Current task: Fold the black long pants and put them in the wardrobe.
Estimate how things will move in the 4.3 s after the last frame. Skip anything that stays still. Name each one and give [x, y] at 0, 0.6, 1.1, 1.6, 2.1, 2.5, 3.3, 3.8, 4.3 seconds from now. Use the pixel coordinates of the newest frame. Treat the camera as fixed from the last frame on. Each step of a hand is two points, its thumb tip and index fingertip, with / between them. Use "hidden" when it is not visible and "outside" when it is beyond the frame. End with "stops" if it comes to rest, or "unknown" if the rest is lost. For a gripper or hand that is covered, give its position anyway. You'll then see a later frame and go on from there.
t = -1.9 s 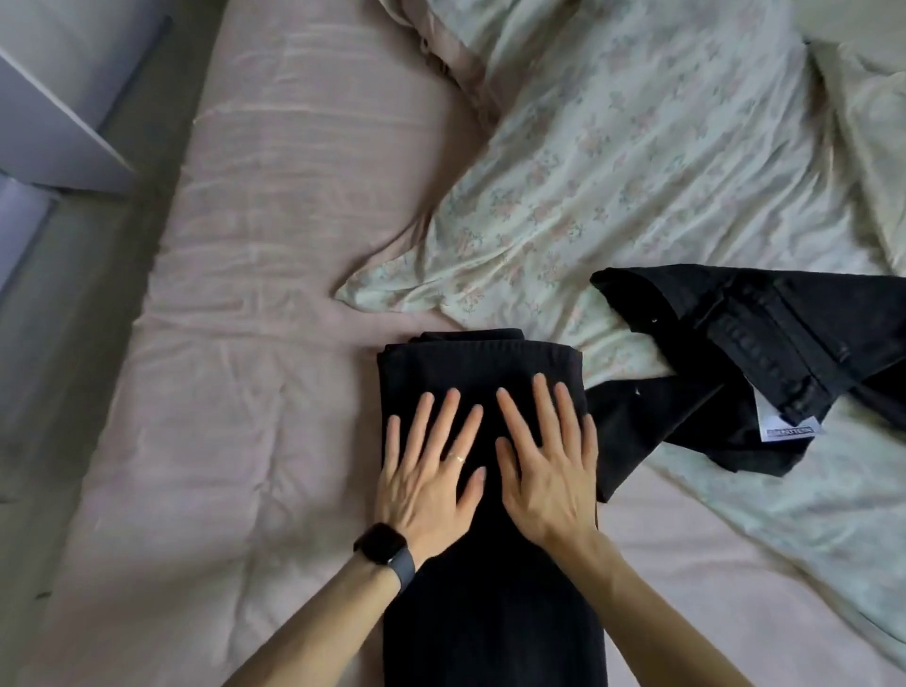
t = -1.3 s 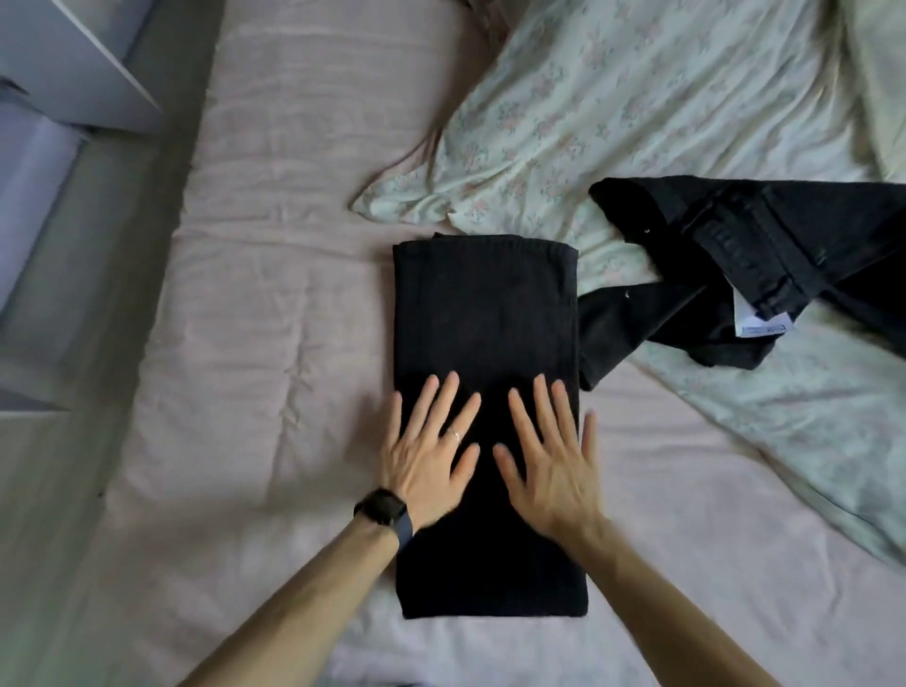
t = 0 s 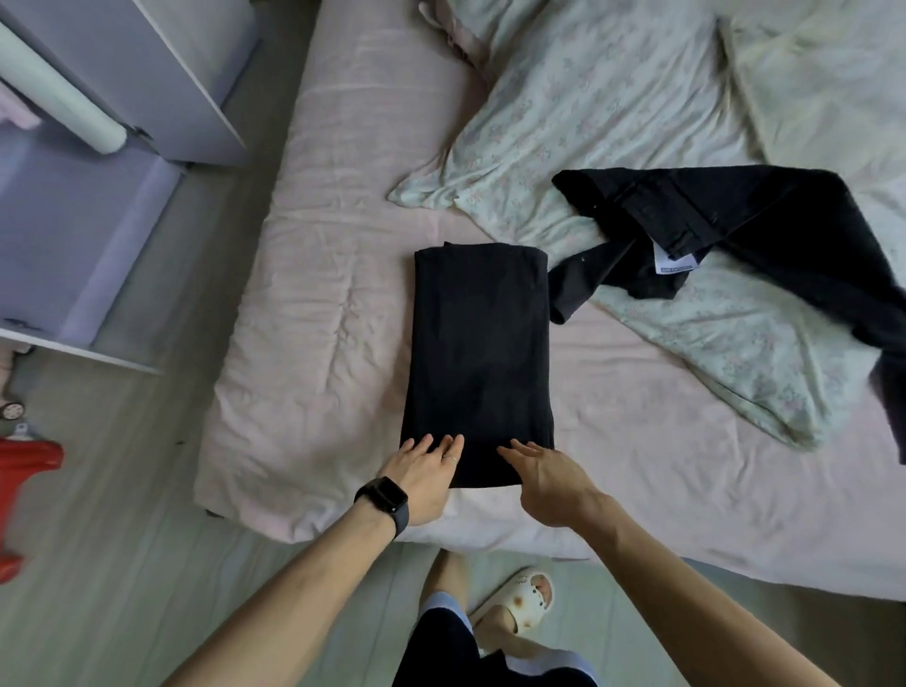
black long pants: [480, 364] [479, 344] [484, 337] [484, 337] [477, 336] [479, 341] [394, 307] outside hidden
left hand: [431, 477]/[457, 429] [443, 291]/[437, 279] [471, 308]/[466, 277] [477, 341]/[476, 304] [470, 341]/[440, 298] [476, 351]/[448, 302] [378, 313]/[355, 264] outside unknown
right hand: [533, 480]/[499, 441] [527, 304]/[528, 286] [530, 297]/[549, 275] [495, 339]/[505, 310] [490, 343]/[519, 310] [492, 347]/[518, 313] [431, 309]/[419, 258] outside unknown

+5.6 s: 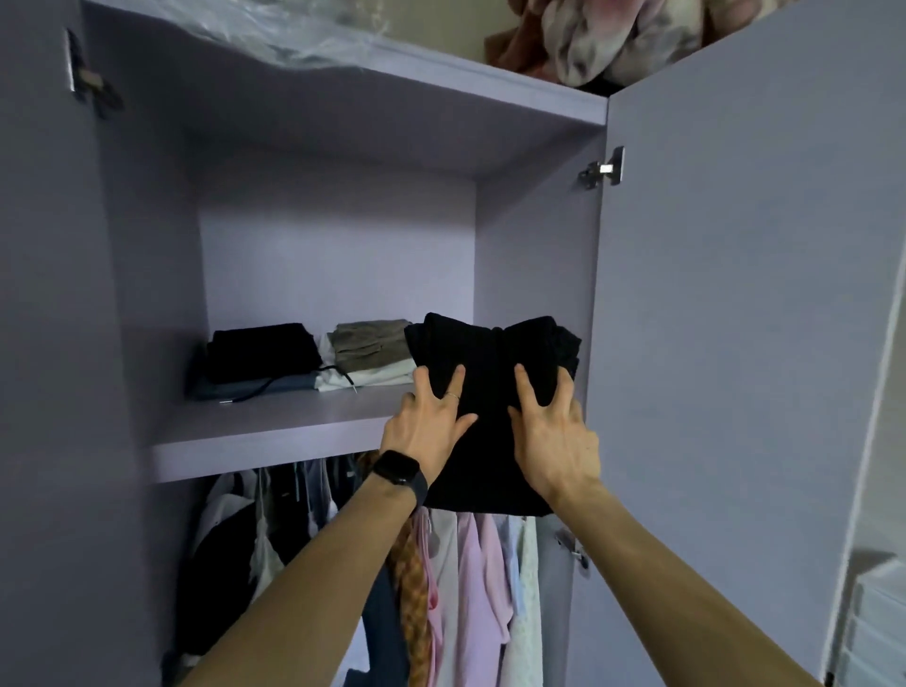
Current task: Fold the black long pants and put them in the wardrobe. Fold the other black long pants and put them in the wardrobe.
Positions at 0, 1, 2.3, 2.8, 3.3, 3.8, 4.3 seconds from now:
black long pants: [490, 411] [468, 312] [460, 326] [491, 336] hidden hidden hidden
left hand: [472, 410]/[456, 358] [459, 311]/[445, 300] [451, 338]/[442, 337] [362, 436]/[351, 421] outside unknown
right hand: [511, 407]/[524, 362] [477, 307]/[476, 289] [468, 339]/[465, 332] [427, 417]/[420, 399] outside unknown

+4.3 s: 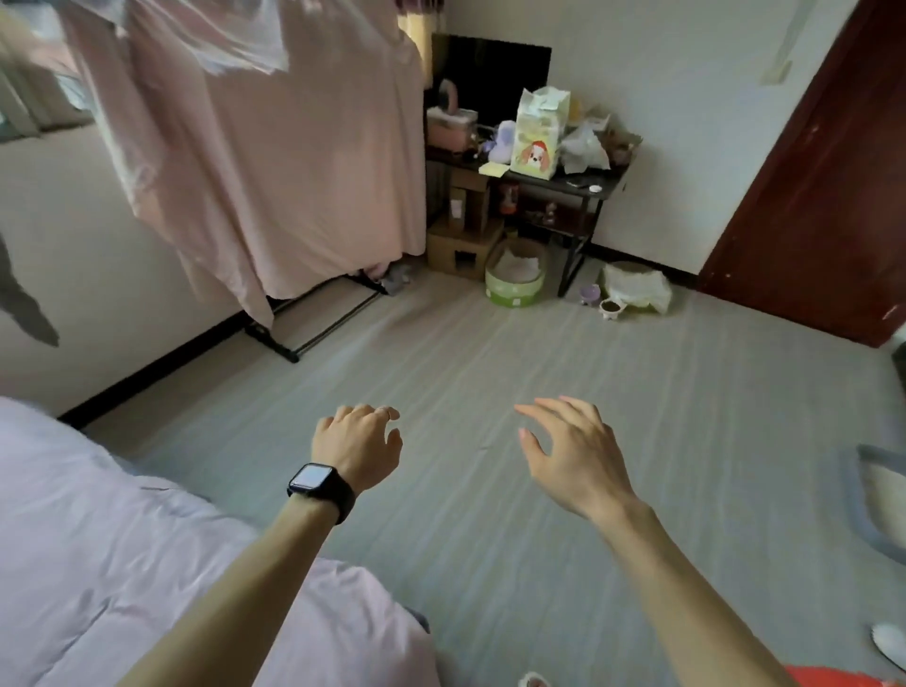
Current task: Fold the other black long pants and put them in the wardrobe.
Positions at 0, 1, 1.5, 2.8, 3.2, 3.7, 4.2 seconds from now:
left hand: [396, 427]/[396, 411] [35, 328]/[17, 331] outside outside outside outside outside
right hand: [522, 431]/[518, 405] [135, 234]/[114, 230] outside outside outside outside outside

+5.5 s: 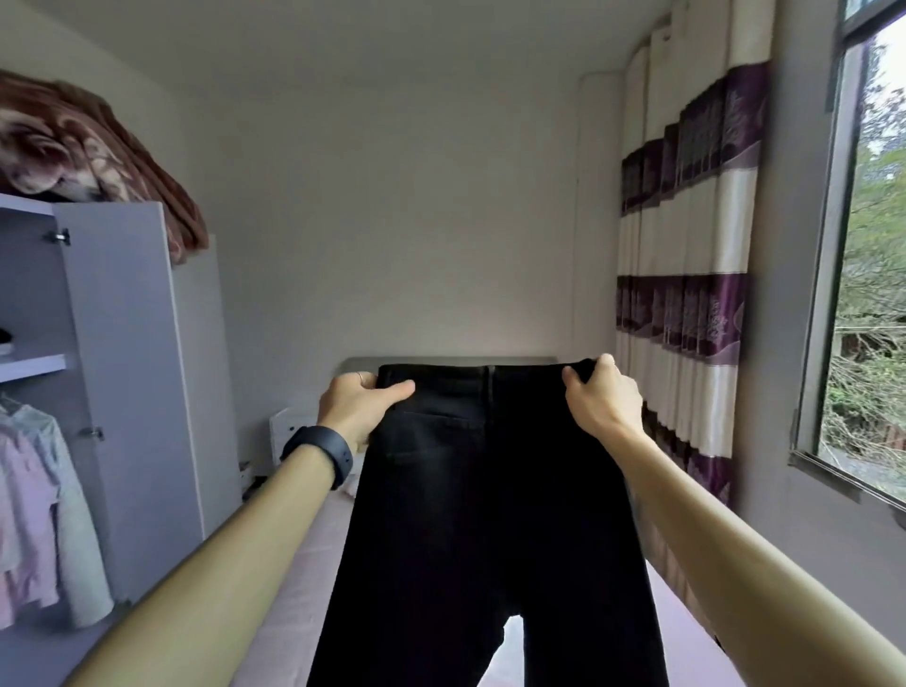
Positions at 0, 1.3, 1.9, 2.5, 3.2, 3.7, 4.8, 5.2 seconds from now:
black long pants with white tag: [495, 559] outside outside outside [473, 594] [476, 588] [480, 660] [481, 671]
left hand: [414, 382]/[398, 389] [551, 502]/[556, 502] [514, 557]/[516, 539] [514, 480]/[502, 465] [453, 526]/[449, 518] [449, 509]/[446, 509] outside outside
right hand: [570, 364]/[591, 379] [561, 536]/[557, 509] [610, 545]/[589, 517] [598, 465]/[582, 445] [507, 518]/[501, 507] [492, 502]/[490, 497] outside outside

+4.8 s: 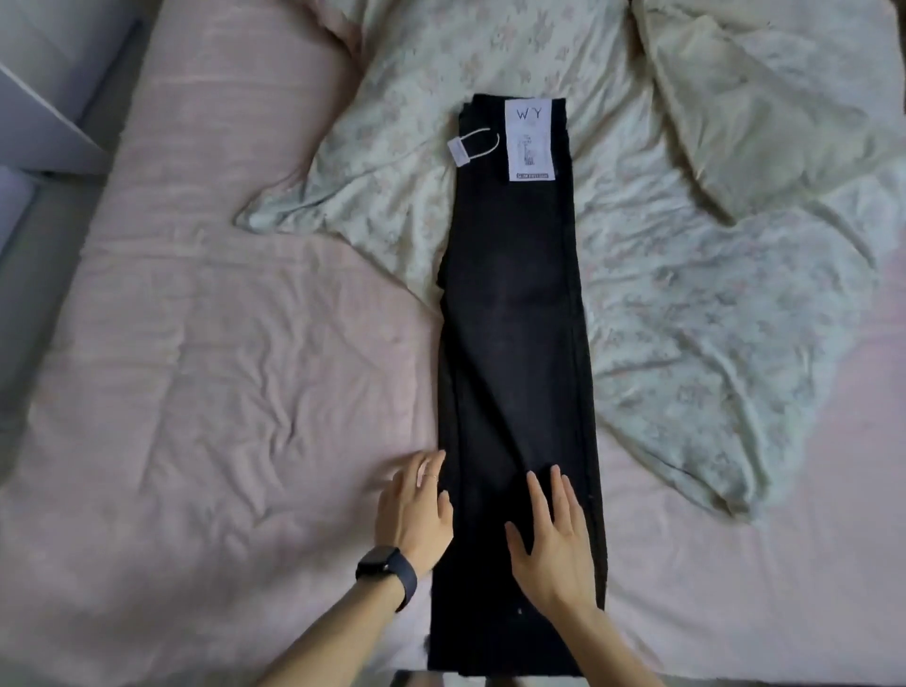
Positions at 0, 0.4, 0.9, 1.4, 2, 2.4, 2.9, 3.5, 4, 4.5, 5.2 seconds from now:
black long pants with white tag: [515, 368] [515, 401] [519, 433] [509, 432] [507, 442] [510, 465] [511, 534] [500, 628] outside outside outside
left hand: [443, 490]/[439, 448] [473, 634]/[461, 629] [458, 643]/[455, 648] [449, 669]/[437, 660] outside outside outside outside outside outside outside
right hand: [510, 527]/[532, 480] [557, 679]/[590, 633] [597, 667]/[599, 675] [577, 669]/[578, 673] outside outside outside outside outside outside outside

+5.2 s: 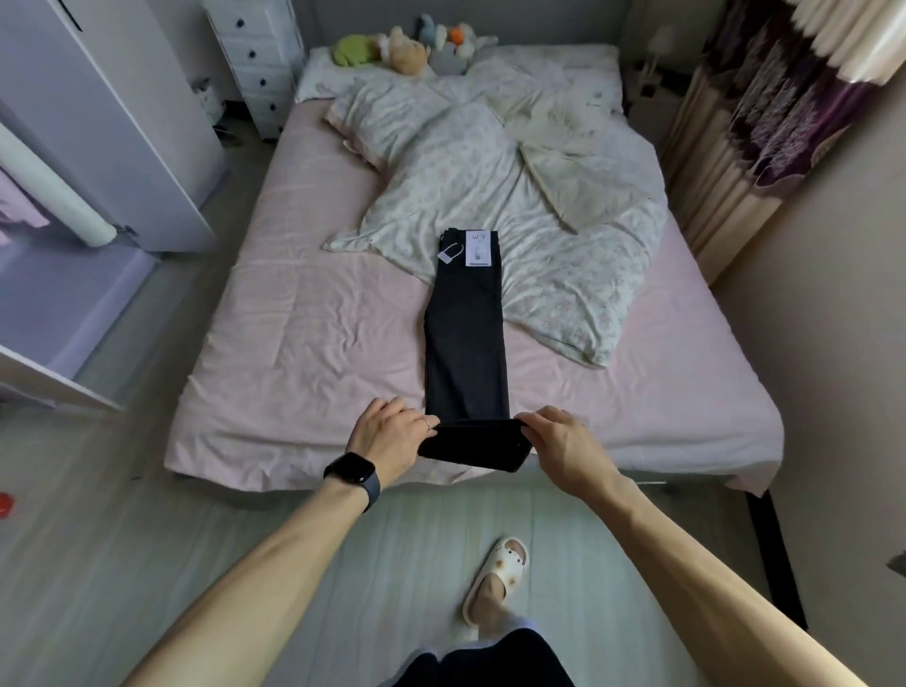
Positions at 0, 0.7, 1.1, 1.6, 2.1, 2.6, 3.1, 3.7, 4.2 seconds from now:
black long pants with white tag: [466, 361] [471, 332] [468, 325] [466, 318] [469, 323] [471, 334] [471, 334] [465, 322] [462, 318]
left hand: [423, 443]/[426, 434] [444, 267]/[445, 267] [447, 224]/[450, 226] [447, 226]/[450, 228] [448, 234]/[450, 235] [461, 264]/[459, 250] [458, 330]/[459, 311] [466, 356]/[466, 345] [460, 361]/[464, 342]
right hand: [527, 426]/[515, 417] [515, 268]/[511, 269] [502, 225]/[500, 231] [494, 222]/[493, 232] [494, 226]/[494, 233] [474, 264]/[479, 249] [471, 325]/[477, 311] [477, 363]/[490, 363] [500, 372]/[509, 370]

